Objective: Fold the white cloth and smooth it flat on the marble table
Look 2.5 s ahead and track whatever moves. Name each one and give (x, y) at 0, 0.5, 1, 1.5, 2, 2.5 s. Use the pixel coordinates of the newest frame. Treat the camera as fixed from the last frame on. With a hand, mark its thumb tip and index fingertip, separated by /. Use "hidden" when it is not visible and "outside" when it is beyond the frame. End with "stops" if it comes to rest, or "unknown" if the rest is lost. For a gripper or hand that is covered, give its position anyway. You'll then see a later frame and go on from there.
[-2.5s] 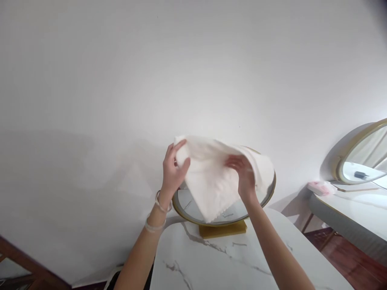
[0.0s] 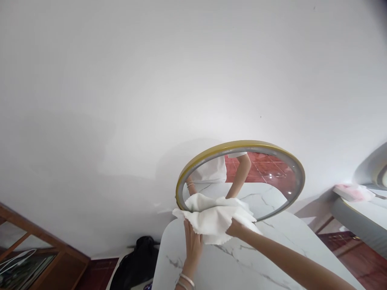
white cloth with scalloped edge: (215, 221) (218, 167) (221, 225) (222, 190) (230, 191) (232, 226)
left hand: (199, 229)/(198, 217) (202, 187)/(192, 173) (216, 238)/(213, 238) (216, 196)/(208, 182) (220, 205)/(211, 195) (219, 229)/(213, 222)

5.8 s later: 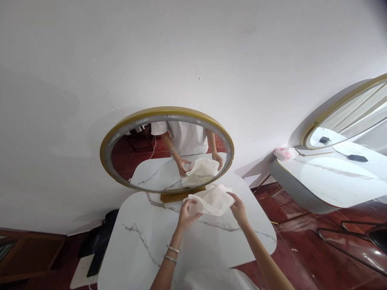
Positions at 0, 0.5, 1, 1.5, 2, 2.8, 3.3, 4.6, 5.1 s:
white cloth with scalloped edge: (213, 201) (200, 214) (198, 222) (199, 215) (235, 223) (239, 230) (233, 227) (231, 203) (235, 220)
left hand: (199, 211)/(195, 206) (172, 213)/(170, 212) (166, 223)/(164, 227) (165, 216)/(162, 220) (174, 234)/(175, 244) (203, 200)/(208, 200) (217, 202)/(209, 190) (221, 183)/(217, 181) (228, 245)/(226, 224)

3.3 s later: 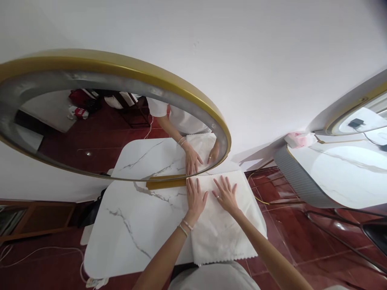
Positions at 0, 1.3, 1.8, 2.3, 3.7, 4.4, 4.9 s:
white cloth with scalloped edge: (221, 219) (223, 192) (224, 212) (224, 190) (198, 222) (141, 233) (141, 213)
left hand: (207, 192)/(199, 179) (215, 172)/(211, 168) (214, 236)/(214, 217) unknown
right hand: (215, 190)/(216, 179) (224, 171)/(226, 162) (231, 219)/(236, 203) (230, 186)/(233, 175) (201, 199)/(204, 185) (147, 209)/(147, 196) (139, 189)/(143, 179)

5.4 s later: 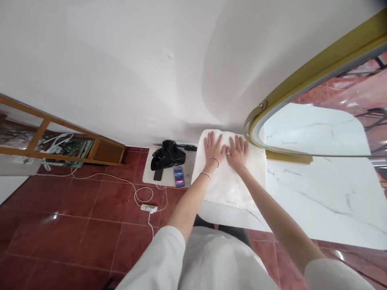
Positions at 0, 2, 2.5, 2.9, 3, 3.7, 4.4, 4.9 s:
white cloth with scalloped edge: (230, 171) (218, 190) (249, 187) hidden hidden hidden hidden hidden
left hand: (224, 146)/(221, 135) (193, 190)/(184, 180) (253, 215)/(280, 212) unknown
right hand: (228, 147)/(230, 138) (208, 202)/(205, 189) (229, 201)/(225, 182) unknown

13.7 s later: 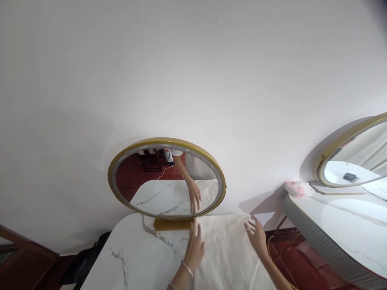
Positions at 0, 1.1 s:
left hand: (201, 243)/(204, 227) (211, 234)/(207, 219)
right hand: (244, 225)/(245, 220) (229, 232)/(229, 220)

